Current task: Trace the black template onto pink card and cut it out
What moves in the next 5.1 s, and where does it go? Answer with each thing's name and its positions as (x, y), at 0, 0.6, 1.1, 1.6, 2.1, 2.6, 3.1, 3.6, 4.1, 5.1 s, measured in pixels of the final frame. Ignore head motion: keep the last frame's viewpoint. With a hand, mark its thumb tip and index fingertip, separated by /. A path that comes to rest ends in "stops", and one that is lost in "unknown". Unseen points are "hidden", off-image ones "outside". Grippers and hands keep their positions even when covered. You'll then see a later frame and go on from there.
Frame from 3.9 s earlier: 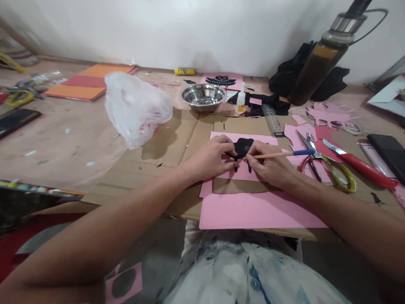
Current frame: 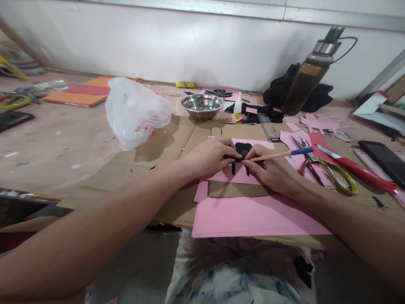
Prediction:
wooden pencil with blue cap: (278, 155) (284, 153) (284, 154) (285, 150) (286, 148) (284, 148) (285, 147) (283, 147) (285, 147) (289, 142)
right hand: (245, 162)/(246, 166) (251, 162)/(252, 166) (252, 162)/(253, 166) (251, 162)/(254, 167) (253, 166)/(256, 169) (251, 161)/(253, 165) (253, 165)/(254, 168) (250, 160)/(253, 165) (253, 166)/(256, 170) (252, 159)/(256, 165)

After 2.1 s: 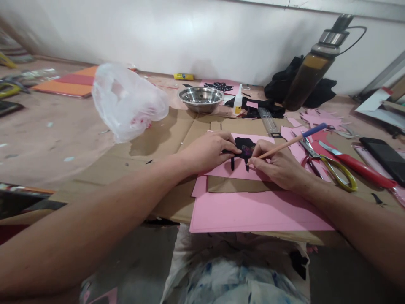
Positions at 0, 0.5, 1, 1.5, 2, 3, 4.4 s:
right hand: (252, 161)/(255, 165) (251, 157)/(252, 161) (252, 161)/(254, 164) (250, 156)/(253, 160) (253, 162)/(255, 165) (251, 155)/(256, 161) (245, 154)/(248, 158)

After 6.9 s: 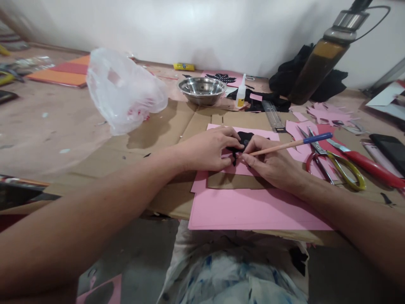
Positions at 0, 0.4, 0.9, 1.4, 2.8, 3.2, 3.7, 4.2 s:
wooden pencil with blue cap: (287, 145) (287, 148) (288, 142) (299, 136) (291, 142) (287, 140) stops
left hand: (233, 158)/(246, 156) (234, 158)/(246, 155) (233, 158)/(244, 157) (249, 159)/(244, 155) stops
right hand: (244, 156)/(246, 160) (245, 157)/(246, 161) (246, 159)/(248, 163) (258, 147)/(262, 152) (255, 153)/(256, 156) (251, 151)/(254, 155) stops

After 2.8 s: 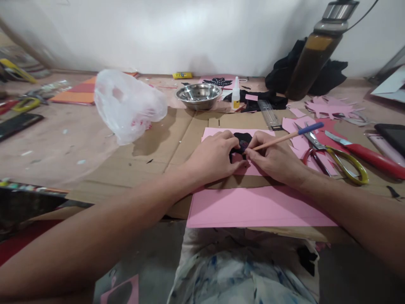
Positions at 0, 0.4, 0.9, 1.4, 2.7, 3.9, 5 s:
left hand: (243, 159)/(239, 156) (243, 160)/(237, 156) (244, 159)/(240, 154) (243, 159)/(241, 154) (246, 161)/(238, 156) (246, 162)/(238, 155) (237, 151)/(237, 156)

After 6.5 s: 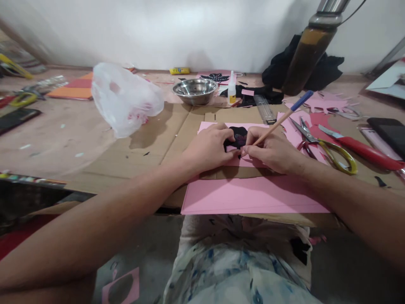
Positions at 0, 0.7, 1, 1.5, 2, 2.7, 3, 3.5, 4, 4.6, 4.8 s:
right hand: (247, 151)/(252, 152) (245, 150)/(251, 153) (246, 149)/(251, 152) (248, 148)/(249, 151) (247, 146)/(248, 148) (246, 143)/(247, 146) (247, 145)/(248, 146) (247, 146)/(249, 147) (248, 148)/(250, 149) (246, 152)/(252, 155) (249, 145)/(253, 147)

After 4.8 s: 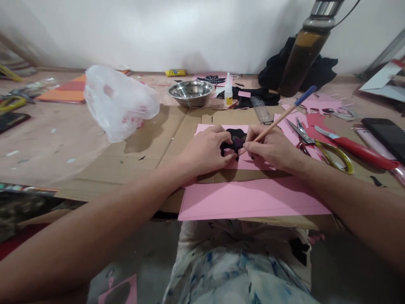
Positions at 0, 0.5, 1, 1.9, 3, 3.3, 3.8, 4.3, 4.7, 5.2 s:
left hand: (233, 153)/(231, 150) (234, 149)/(230, 150) (231, 148)/(231, 149) (232, 149)/(232, 147) (234, 149)/(233, 147) (235, 149)/(232, 147) (240, 148)/(232, 150) (250, 151)/(240, 145) (250, 152)/(238, 147) (248, 151)/(237, 147)
right hand: (247, 147)/(251, 150) (245, 146)/(246, 148) (245, 145)/(247, 147) (248, 143)/(250, 144) (253, 142)/(255, 143) (255, 142)/(256, 142) (256, 140)/(257, 140) (256, 139)/(258, 140) (255, 141)/(257, 143) (257, 144)/(258, 145)

